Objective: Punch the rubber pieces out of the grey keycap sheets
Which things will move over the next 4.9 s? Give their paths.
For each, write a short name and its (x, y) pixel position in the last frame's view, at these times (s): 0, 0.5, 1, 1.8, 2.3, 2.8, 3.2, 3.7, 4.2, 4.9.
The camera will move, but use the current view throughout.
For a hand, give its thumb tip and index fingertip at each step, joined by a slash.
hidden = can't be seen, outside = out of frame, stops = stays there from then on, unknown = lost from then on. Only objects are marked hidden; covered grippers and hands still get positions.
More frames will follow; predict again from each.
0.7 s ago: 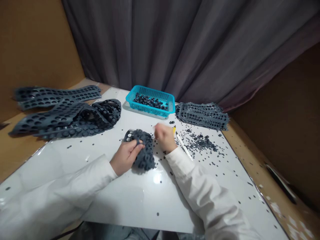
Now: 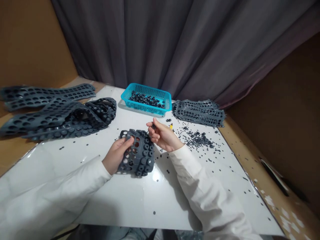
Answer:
grey perforated rubber keycap sheet: (137, 153) (137, 155) (135, 157) (134, 166) (132, 164) (132, 170) (134, 168) (126, 177) (129, 162) (132, 157)
left hand: (136, 140)/(136, 143) (138, 143)/(138, 142) (140, 144)/(139, 142) (136, 145)/(131, 157) (137, 142)/(137, 150) (138, 148)/(136, 153) (137, 146)/(129, 158) (133, 151)/(124, 167) (136, 145)/(135, 155) (147, 128)/(142, 136)
right hand: (153, 116)/(148, 125) (153, 118)/(139, 130) (136, 138)/(143, 140) (164, 113)/(163, 122) (166, 126)/(165, 121) (134, 145)/(143, 149) (145, 134)/(155, 143) (181, 109)/(180, 123) (146, 130)/(144, 134) (146, 131)/(150, 137)

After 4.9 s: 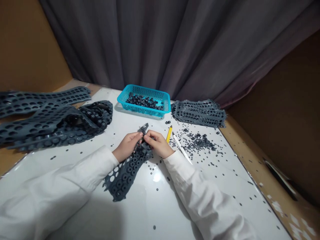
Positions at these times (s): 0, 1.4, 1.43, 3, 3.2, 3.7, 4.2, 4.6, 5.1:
grey perforated rubber keycap sheet: (129, 165) (132, 151) (132, 151) (137, 151) (135, 154) (138, 156) (137, 158) stops
left hand: (144, 133)/(140, 142) (145, 130)/(148, 135) (145, 130)/(148, 135) (144, 121)/(142, 131) (142, 121)/(137, 132) (145, 126)/(144, 131) (147, 128)/(143, 131) (150, 135)/(147, 132) (149, 136)/(148, 135)
right hand: (144, 137)/(148, 142) (150, 127)/(151, 137) (149, 127)/(151, 137) (161, 122)/(166, 131) (172, 116)/(173, 127) (166, 119)/(163, 117) (163, 119)/(156, 123) (159, 124)/(154, 122) (154, 133)/(154, 133)

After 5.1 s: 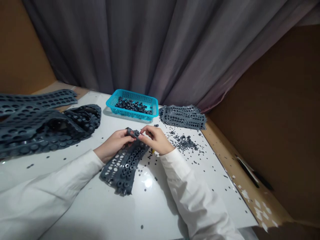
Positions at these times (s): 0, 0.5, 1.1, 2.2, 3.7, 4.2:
grey perforated rubber keycap sheet: (125, 162) (122, 166) (125, 162) (122, 163) (118, 167) (123, 163)
left hand: (137, 139)/(136, 138) (138, 140)/(134, 145) (131, 143)/(129, 149) (128, 137)/(129, 134) (121, 144)/(110, 156) (123, 151)/(114, 158)
right hand: (141, 136)/(142, 135) (137, 143)/(147, 145) (156, 118)/(153, 122) (137, 118)/(137, 116) (160, 124)/(158, 132) (138, 138)/(134, 138)

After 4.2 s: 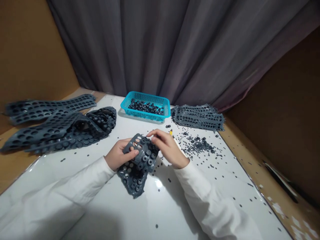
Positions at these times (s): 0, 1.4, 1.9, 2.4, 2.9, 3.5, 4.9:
grey perforated rubber keycap sheet: (138, 162) (134, 172) (139, 167) (137, 171) (138, 173) (136, 158) (138, 159)
left hand: (138, 151)/(130, 157) (138, 154)/(127, 167) (141, 154)/(143, 151) (142, 154)/(142, 157) (142, 154)/(138, 163) (136, 138)/(133, 145) (138, 132)/(132, 135)
right hand: (152, 138)/(148, 138) (172, 128)/(167, 137) (163, 131)/(160, 131) (141, 149)/(147, 155) (146, 147)/(150, 155) (164, 103)/(163, 109) (149, 167)/(154, 166)

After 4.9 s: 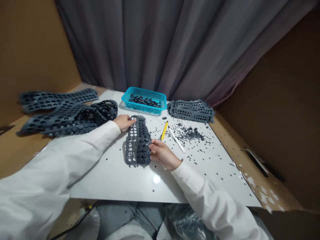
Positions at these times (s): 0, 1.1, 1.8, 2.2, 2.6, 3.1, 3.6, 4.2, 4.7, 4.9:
grey perforated rubber keycap sheet: (138, 141) (136, 131) (127, 127) (136, 131) (136, 133) stops
left hand: (138, 120)/(132, 122) (140, 139)/(135, 150) (128, 126)/(127, 139) (137, 136)/(137, 144) (137, 143)/(137, 148) (137, 145)/(136, 154) (140, 141)/(139, 151) (139, 142)/(135, 156) (138, 141)/(140, 153) (138, 144)/(141, 155)
right hand: (148, 145)/(151, 145) (140, 145)/(146, 146) (163, 124)/(162, 133) (155, 130)/(154, 130) (141, 147)/(143, 145) (168, 125)/(169, 132) (157, 137)/(155, 135) (148, 137)/(149, 145) (160, 132)/(159, 131) (159, 135)/(159, 136)

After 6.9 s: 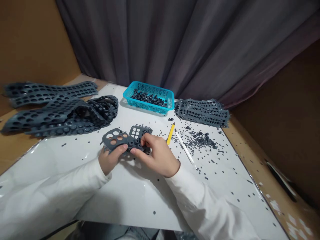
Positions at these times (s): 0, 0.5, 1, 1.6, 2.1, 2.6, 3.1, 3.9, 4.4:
grey perforated rubber keycap sheet: (130, 140) (132, 138) (127, 143) (126, 136) (132, 131) (127, 134) (125, 135) (123, 135) (121, 140)
left hand: (124, 143)/(127, 141) (128, 138)/(130, 141) (123, 152)/(124, 150) (125, 141)/(128, 133) (133, 144)/(134, 143) (131, 137)/(131, 150) (131, 138)/(130, 151) (129, 138)/(129, 135) (124, 144)/(128, 138)
right hand: (135, 148)/(143, 149) (143, 138)/(147, 145) (162, 119)/(161, 128) (146, 134)/(146, 135) (135, 140)/(143, 148) (141, 135)/(142, 144) (143, 131)/(144, 140) (144, 131)/(142, 135) (141, 137)/(144, 144)

